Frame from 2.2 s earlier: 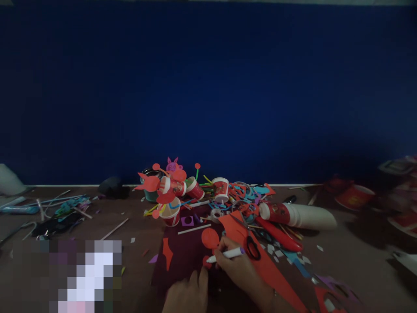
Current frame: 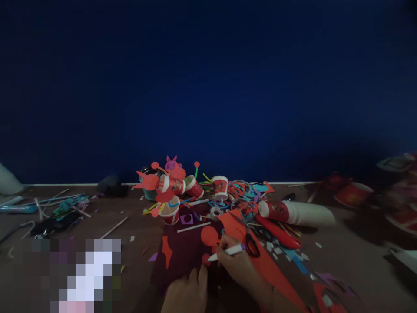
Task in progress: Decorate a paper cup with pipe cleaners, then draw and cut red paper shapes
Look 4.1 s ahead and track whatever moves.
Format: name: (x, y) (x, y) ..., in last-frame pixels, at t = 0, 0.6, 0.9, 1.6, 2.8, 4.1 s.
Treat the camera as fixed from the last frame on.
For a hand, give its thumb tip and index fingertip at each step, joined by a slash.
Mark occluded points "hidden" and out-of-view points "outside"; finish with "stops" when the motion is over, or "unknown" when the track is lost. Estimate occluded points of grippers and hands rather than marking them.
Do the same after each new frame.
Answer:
white marker with purple end: (226, 252) (244, 239) (234, 243) (223, 242) (252, 220) (289, 192)
large red paper sheet: (262, 260) (262, 260) (262, 260) (262, 260) (255, 259) (267, 241)
left hand: (194, 283)/(203, 266) (199, 277)/(203, 267) (193, 256)/(196, 251) (198, 249)/(198, 239) (209, 253)/(214, 245) (208, 238)/(215, 230)
right hand: (216, 248)/(221, 254) (235, 226)/(229, 227) (226, 237)/(219, 226) (224, 244)/(212, 223) (243, 219)/(242, 209) (269, 186)/(269, 181)

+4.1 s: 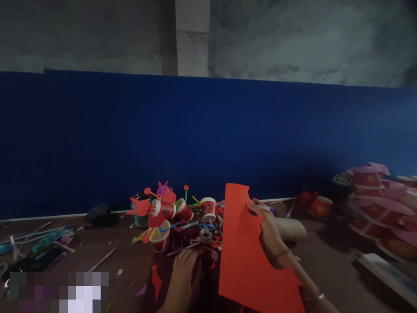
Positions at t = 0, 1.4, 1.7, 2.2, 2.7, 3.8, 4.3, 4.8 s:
white marker with purple end: (264, 208) (213, 248) (220, 244) (220, 240) (222, 242) (246, 269) (268, 255) (291, 240)
large red paper sheet: (249, 256) (229, 265) (229, 265) (229, 265) (229, 265) (237, 241) (248, 250) (260, 260)
white straw: (182, 250) hidden hidden (193, 254) (187, 253) stops
left hand: (198, 263)/(205, 253) (182, 246)/(191, 245) (184, 242)/(189, 244) (180, 249)/(189, 237) (189, 237)/(194, 231) (204, 295)/(203, 275) (208, 301)/(204, 287) (189, 278)/(191, 283)
right hand: (247, 204)/(248, 199) (206, 240)/(204, 245) (211, 238)/(210, 245) (216, 231)/(216, 243) (218, 231)/(212, 240) (249, 278)/(237, 260) unknown

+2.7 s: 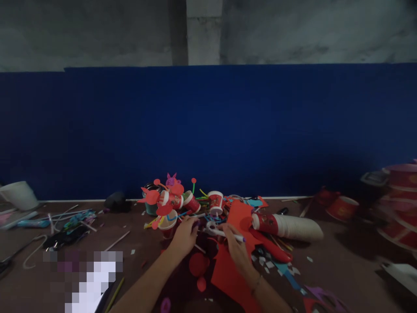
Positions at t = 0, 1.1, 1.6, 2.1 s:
white marker with purple end: (227, 235) (251, 264) (276, 252) (303, 240)
large red paper sheet: (233, 259) (242, 235) (254, 245) (266, 257)
left hand: (196, 227)/(200, 222) (208, 282)/(208, 264) (212, 288)/(209, 275) (194, 265)/(196, 269)
right hand: (224, 224)/(218, 232) (254, 272)/(242, 254) unknown

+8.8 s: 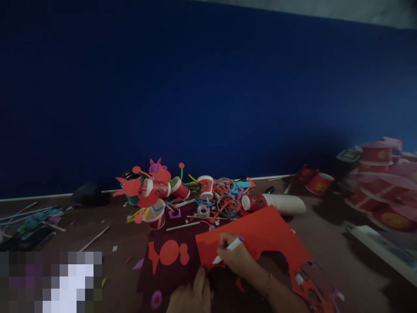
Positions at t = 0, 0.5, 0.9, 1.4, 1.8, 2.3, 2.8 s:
large red paper sheet: (259, 237) (250, 234) stops
right hand: (220, 252)/(224, 250) (214, 242)/(219, 244) (214, 249)/(221, 252) (214, 251)/(220, 252) (214, 250)/(220, 252) (213, 246)/(219, 250) (213, 240)/(220, 246)

